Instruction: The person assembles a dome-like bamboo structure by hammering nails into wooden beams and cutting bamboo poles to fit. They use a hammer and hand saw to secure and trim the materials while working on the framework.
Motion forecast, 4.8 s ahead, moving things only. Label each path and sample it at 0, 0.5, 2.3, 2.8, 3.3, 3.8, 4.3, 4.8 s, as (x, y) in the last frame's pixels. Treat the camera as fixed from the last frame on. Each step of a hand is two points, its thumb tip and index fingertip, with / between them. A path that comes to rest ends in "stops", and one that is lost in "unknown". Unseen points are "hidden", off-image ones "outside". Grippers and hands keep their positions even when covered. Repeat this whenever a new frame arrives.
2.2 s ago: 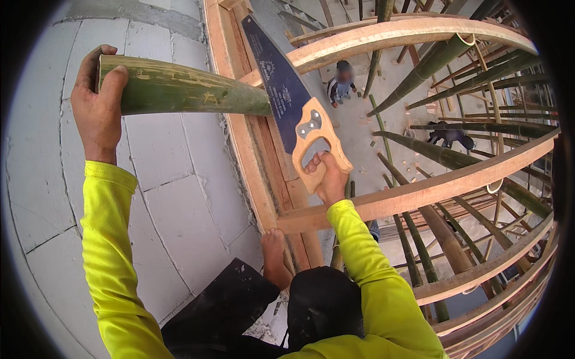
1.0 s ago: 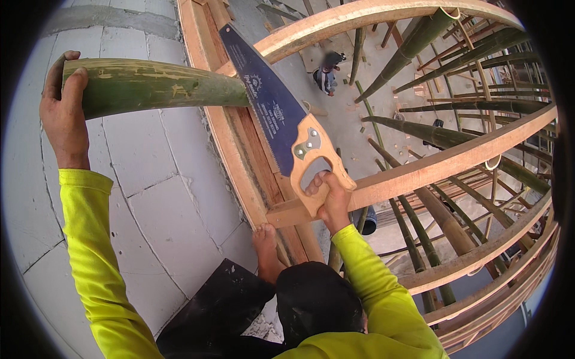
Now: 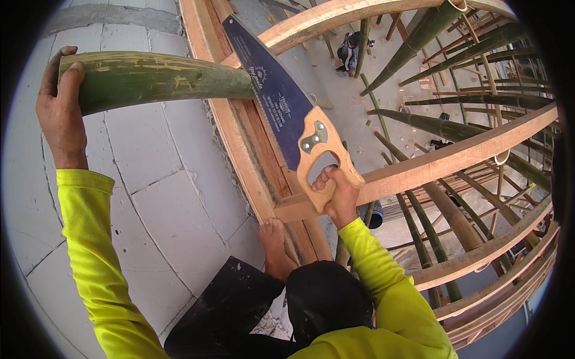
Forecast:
hand saw with blue blade and wooden handle: (289, 117) (280, 71) (285, 151) (269, 110) (277, 151) (264, 99) (267, 130) (265, 120)
green bamboo section: (153, 77) (155, 68) (161, 73) (154, 67) (163, 73) (156, 71) (158, 74) (159, 67)
left hand: (70, 63)/(71, 45) (74, 62)/(75, 42) (76, 43)/(80, 30) (72, 46)/(74, 30) (79, 46)/(79, 30) (76, 45)/(77, 27) (78, 51)/(78, 33) (69, 49)/(70, 33)
right hand: (326, 163)/(323, 150) (319, 121)/(317, 105) (308, 194)/(310, 190) (296, 171)/(297, 168) (294, 194)/(296, 191) (284, 151)/(289, 148) (281, 183)/(286, 177) (285, 184)/(290, 179)

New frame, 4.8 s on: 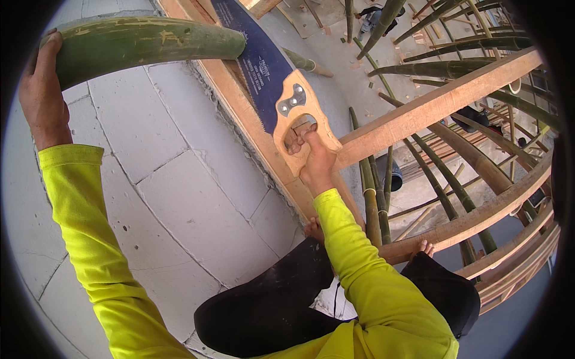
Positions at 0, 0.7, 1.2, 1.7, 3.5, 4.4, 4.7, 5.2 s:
hand saw with blue blade and wooden handle: (270, 79) (276, 76) (263, 83) (270, 94) hidden (299, 35) (281, 67) (280, 66)
green bamboo section: (148, 41) (158, 35) (142, 47) (156, 37) hidden (129, 78) (136, 55) (135, 51)
right hand: (305, 142)/(309, 137) (300, 142)/(303, 137) (294, 144)/(297, 139) (293, 155)/(296, 145) (312, 132)/(313, 126) (354, 59)/(356, 57) (315, 129)/(320, 124) (301, 136)/(312, 116)

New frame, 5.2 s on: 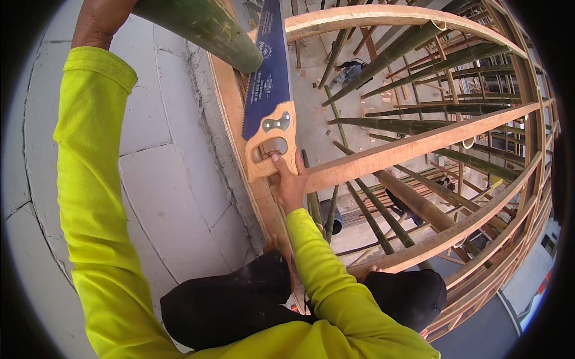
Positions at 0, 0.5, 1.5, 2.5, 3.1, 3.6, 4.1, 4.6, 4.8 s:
hand saw with blue blade and wooden handle: (271, 92) (308, 113) (533, 155) hidden hidden hidden outside (205, 1) (211, 21)
green bamboo section: (202, 22) (190, 14) outside outside (164, 1) (157, 7) (156, 9) outside outside
left hand: outside outside outside outside outside outside outside/(146, 24) outside/(137, 14) outside/(129, 7)
right hand: (275, 157)/(286, 142) (341, 181)/(345, 162) unknown

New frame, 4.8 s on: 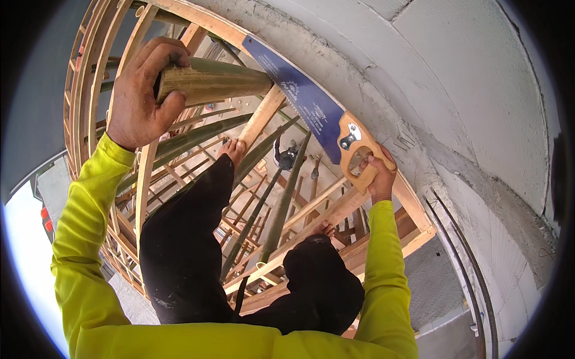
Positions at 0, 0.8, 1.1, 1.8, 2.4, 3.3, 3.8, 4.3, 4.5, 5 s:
hand saw with blue blade and wooden handle: (322, 115) (309, 101) (305, 100) (301, 95) (296, 82) (299, 95) (297, 88) (293, 89) (307, 103) (291, 93)
left hand: (174, 94)/(179, 63) (173, 68)/(170, 51) (168, 69)/(171, 53) (165, 78)/(170, 63) (159, 75)/(164, 61) (156, 81)/(162, 68) (158, 82)/(164, 68) (160, 90)/(167, 77) (161, 83)/(169, 70) (155, 83)/(164, 68)
right hand: (369, 157)/(372, 143) (347, 135)/(347, 125) (344, 131)/(345, 122) (340, 127)/(341, 112) (336, 111)/(336, 96) (337, 127)/(337, 111) (336, 123)/(338, 108) (334, 134)/(334, 118) (347, 140)/(347, 125) (331, 120)/(331, 108)

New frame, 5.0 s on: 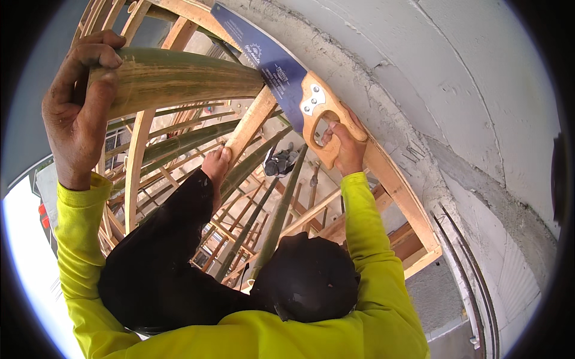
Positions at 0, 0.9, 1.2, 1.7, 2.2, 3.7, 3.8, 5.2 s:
hand saw with blue blade and wooden handle: (289, 88) (307, 109) (330, 95) (345, 93) (370, 95) (354, 93) (354, 92) (348, 92)
green bamboo section: (178, 77) (178, 72) (183, 68) (196, 61) (224, 54) (253, 78) (257, 61) (231, 29)
left hand: (102, 75)/(114, 54) (102, 66)/(114, 50) (103, 65)/(116, 46) (96, 45)/(101, 28) outside outside outside (220, 71)/(180, 12)
right hand: (336, 121)/(337, 107) (353, 156)/(352, 139) (376, 154)/(380, 132) (366, 139)/(371, 121) (371, 155)/(387, 128) (375, 143)/(383, 137) (376, 144)/(383, 137) unknown

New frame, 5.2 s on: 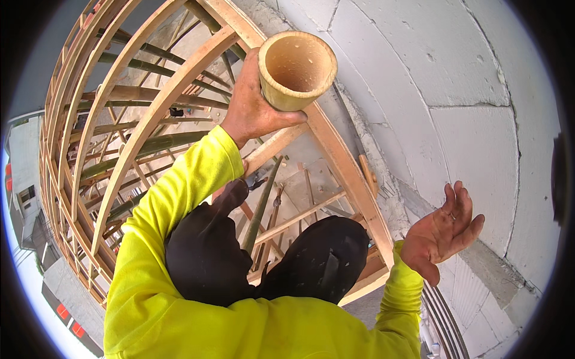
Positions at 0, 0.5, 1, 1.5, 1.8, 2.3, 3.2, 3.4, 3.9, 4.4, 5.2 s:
hand saw with blue blade and wooden handle: (357, 148) (357, 148) (357, 148) (357, 148) (357, 148) (357, 148) (364, 150) (363, 149) (374, 162) (294, 228) (87, 343)
green bamboo section: (295, 74) (331, 98) (238, 58) (339, 115) (352, 220) (321, 208) (312, 144) (312, 144) hidden hidden hidden
left hand: (303, 119)/(288, 54) (294, 98)/(269, 50) (262, 57)/(249, 36) (322, 126)/(316, 79) (349, 240)/(380, 212) (236, 107)/(232, 93) (218, 138)/(213, 126) (216, 144)/(213, 134) (222, 159)/(218, 151) (225, 257)/(231, 224) (88, 334)/(96, 326)
right hand: (429, 284)/(483, 206) (414, 217)/(477, 87) outside (312, 138)/(349, 61) (374, 255)/(411, 225) (327, 225)/(340, 206) (373, 183)/(379, 179) (370, 182)/(374, 178) (384, 199)/(387, 196) (371, 329)/(383, 319) unknown

